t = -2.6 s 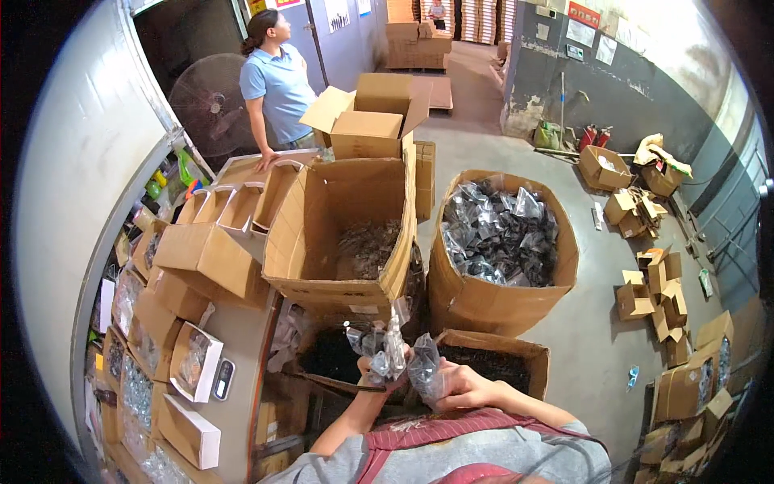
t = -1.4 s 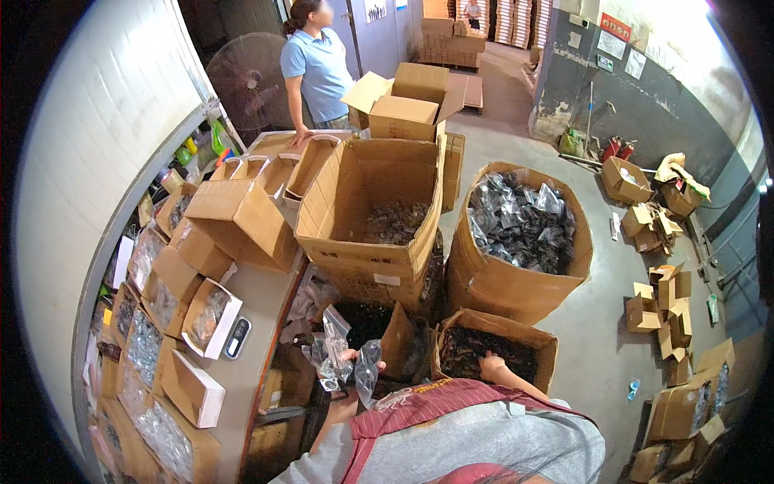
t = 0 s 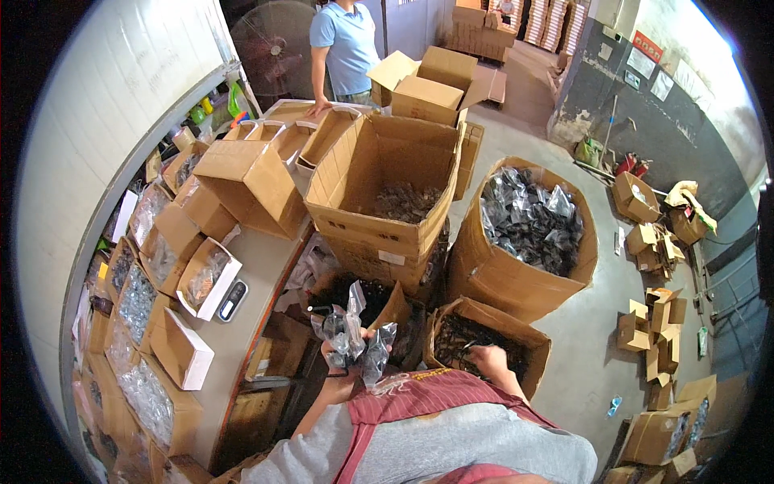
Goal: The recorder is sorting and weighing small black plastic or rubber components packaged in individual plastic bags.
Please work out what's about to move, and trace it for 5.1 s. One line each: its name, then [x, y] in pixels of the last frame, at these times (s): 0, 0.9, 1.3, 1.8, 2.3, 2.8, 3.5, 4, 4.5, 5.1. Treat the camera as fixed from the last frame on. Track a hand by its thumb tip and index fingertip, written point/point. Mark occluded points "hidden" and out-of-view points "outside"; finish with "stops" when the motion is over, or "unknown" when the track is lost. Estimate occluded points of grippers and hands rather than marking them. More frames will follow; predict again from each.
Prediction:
bunch of bagged casters, fittings and hooks: [341, 332] [336, 333] [347, 323] [353, 322] [344, 329] [298, 367] [196, 399] [144, 386] [143, 357] [139, 347]
clear bag of black casters: [377, 352] [372, 353] [380, 346] [384, 342] [375, 344] [332, 377] [224, 411] [162, 366] [159, 339] [154, 331]
black curved metal hooks: [472, 348] [486, 318] [455, 356] [444, 352] [440, 340] [385, 345] [234, 340] [191, 300] [160, 277] [135, 306]
left hand: [356, 353]/[361, 345] [346, 347]/[355, 348] [358, 350]/[363, 350] [353, 339]/[363, 337] [338, 332]/[355, 328] [284, 373]/[302, 365] [196, 400]/[202, 390] [144, 385]/[143, 381] [146, 361]/[145, 356] [150, 344]/[140, 337]
right hand: [474, 356]/[473, 351] [495, 326]/[490, 320] [465, 354]/[456, 350] [452, 357]/[448, 347] [452, 338]/[443, 331] [394, 338]/[393, 335] [257, 336]/[251, 335] [207, 284]/[201, 291] [175, 265]/[169, 271] [149, 303]/[146, 306]

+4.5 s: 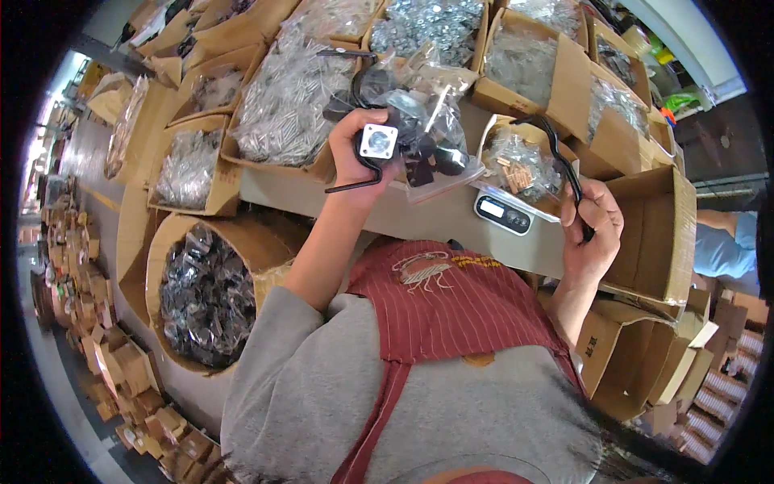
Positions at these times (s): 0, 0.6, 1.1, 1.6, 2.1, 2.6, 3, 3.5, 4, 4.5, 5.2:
bunch of bagged casters, fittings and hooks: [377, 111] [388, 86] [408, 97] [426, 100] [400, 85] [424, 97] [420, 106] [405, 107] [422, 129] [425, 142] [437, 126]
clear bag of black casters: [435, 148] [440, 124] [449, 136] [458, 159] [530, 176] [588, 217] [533, 185] [525, 177] [509, 167] [499, 150] [500, 172]
black curved metal hooks: [556, 151] [464, 61] [486, 93] [479, 101] [541, 109] [603, 149] [524, 121] [517, 113] [504, 115] [491, 90] [496, 107]
left hand: [375, 122]/[383, 115] [412, 122]/[406, 77] [395, 86]/[430, 83] [404, 83]/[440, 84] [382, 79]/[431, 77] [413, 104]/[440, 103] [415, 124]/[452, 104] [399, 106]/[424, 108] [422, 139]/[428, 146] [421, 165]/[442, 148] [448, 140]/[461, 153]
right hand: [587, 204]/[574, 185] [488, 102]/[476, 89] [478, 137]/[471, 127] [445, 155]/[467, 135] [550, 174]/[544, 161] [597, 217]/[581, 183] [555, 182]/[540, 173] [546, 171]/[531, 167] [534, 164]/[518, 160] [523, 147]/[509, 143] [525, 170]/[522, 166]

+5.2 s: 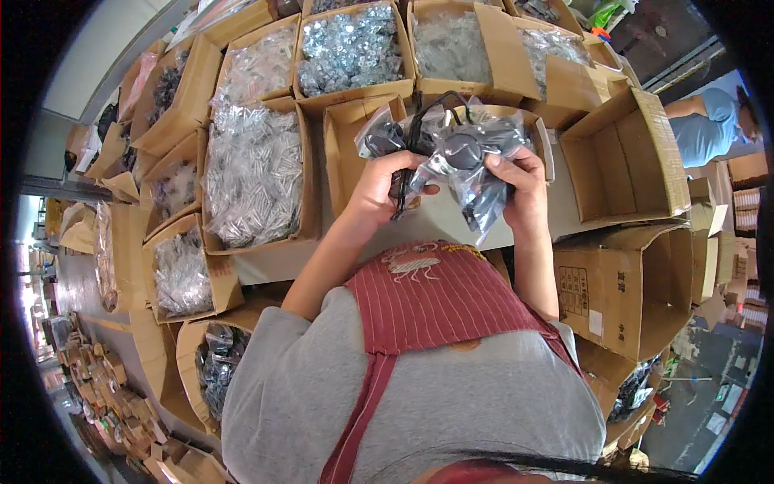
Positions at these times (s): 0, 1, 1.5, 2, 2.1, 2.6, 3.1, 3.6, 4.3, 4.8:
bunch of bagged casters, fittings and hooks: [397, 148] [407, 170] [326, 178] [285, 151] [282, 144] [333, 69] outside [605, 27] [641, 72] [657, 135]
clear bag of black casters: [474, 167] [381, 145] [350, 183] hidden hidden hidden hidden [587, 47] [626, 89] hidden
black curved metal hooks: [445, 106] hidden hidden [330, 152] [322, 137] [377, 71] [501, 29] [605, 59] hidden hidden
white cardboard tray: [514, 143] [514, 143] [514, 143] [484, 154] [485, 158] [663, 78] [668, 131] [684, 139] [687, 203] [688, 196]
bagged screws and wooden dowels: [515, 144] [515, 144] [515, 144] [480, 155] [485, 153] [664, 72] [658, 138] [640, 138] stops
left hand: [412, 156]/[429, 163] [382, 174]/[403, 149] [314, 178]/[327, 168] [288, 145]/[305, 131] [288, 130]/[306, 115] [332, 58]/[354, 48] outside/[478, 4] [579, 14]/[590, 23] [619, 54]/[631, 63] [642, 141]/[637, 131]
right hand: [497, 156]/[492, 153] [437, 167]/[460, 154] [464, 170]/[462, 132] [531, 185]/[528, 190] [538, 198]/[526, 191] [730, 150]/[707, 124] [670, 150]/[680, 140] [683, 165]/[701, 153] [689, 240]/[684, 235] [690, 231]/[686, 227]

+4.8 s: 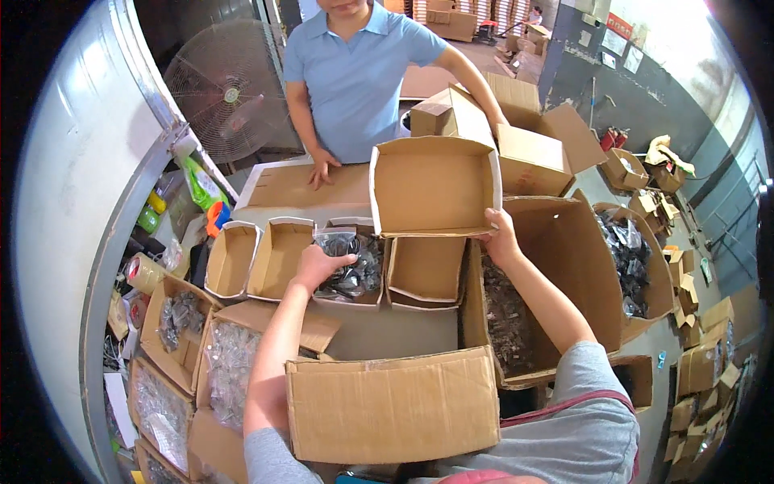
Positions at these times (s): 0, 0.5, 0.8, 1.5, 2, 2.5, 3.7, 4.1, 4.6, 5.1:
white cardboard tray: [435, 186] [431, 174] [422, 181] outside outside outside stops
left hand: [350, 257]/[335, 246] [217, 303]/[219, 291] [182, 416]/[176, 402] outside outside outside outside outside outside outside
right hand: [488, 209]/[478, 204] [486, 198]/[470, 194] [478, 195]/[462, 199] outside outside/[372, 482] [395, 483]/[383, 458] [414, 457]/[394, 438] [432, 444]/[411, 443] [434, 438]/[413, 440] [431, 437]/[411, 438]

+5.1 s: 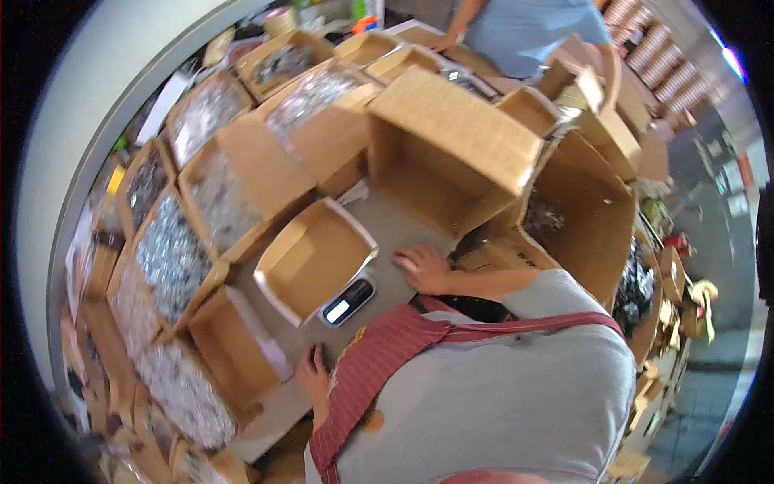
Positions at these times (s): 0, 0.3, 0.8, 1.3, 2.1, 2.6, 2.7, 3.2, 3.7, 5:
left hand: [328, 361]/[319, 345] [336, 356]/[329, 343] [535, 452]/[533, 440] [216, 443]/[218, 434] [117, 406]/[115, 404] [109, 361]/[106, 358] [110, 360]/[107, 358] [109, 363]/[107, 361] [112, 378]/[110, 376] [119, 387]/[120, 373]
right hand: [409, 276]/[396, 260] [412, 269]/[397, 255] [429, 293]/[415, 293] [282, 373]/[271, 381] [166, 335]/[163, 328] stops

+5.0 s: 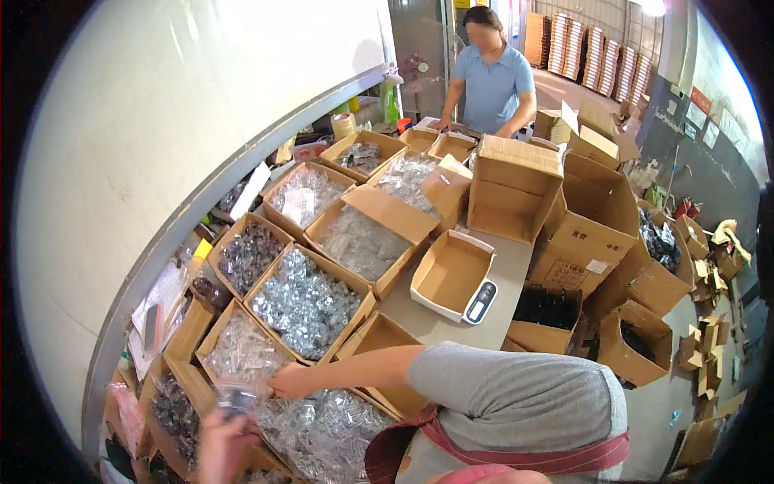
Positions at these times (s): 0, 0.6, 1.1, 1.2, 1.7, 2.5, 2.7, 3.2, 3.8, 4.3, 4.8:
small bag of flat black parts: [237, 401] [429, 375] [448, 386] [444, 387] [437, 375] [442, 352] [440, 357] [429, 373] [429, 383] [443, 377] [441, 380]
left hand: [243, 421]/[244, 407] [403, 389]/[405, 391] [438, 387]/[433, 379] [433, 392]/[427, 385] [444, 388]/[424, 376] [430, 374]/[423, 361] [422, 375]/[423, 360] [402, 385]/[418, 369] [403, 388]/[422, 371] [433, 402]/[433, 365] [436, 400]/[422, 367]
right hand: [284, 387]/[282, 379] [439, 376]/[424, 377] [453, 386]/[449, 381] [450, 382]/[444, 380] [450, 380]/[428, 367] [456, 349]/[428, 327] [458, 348]/[431, 335] [455, 355]/[427, 353] [447, 387]/[427, 360] [455, 377]/[432, 355] [453, 365]/[439, 366]

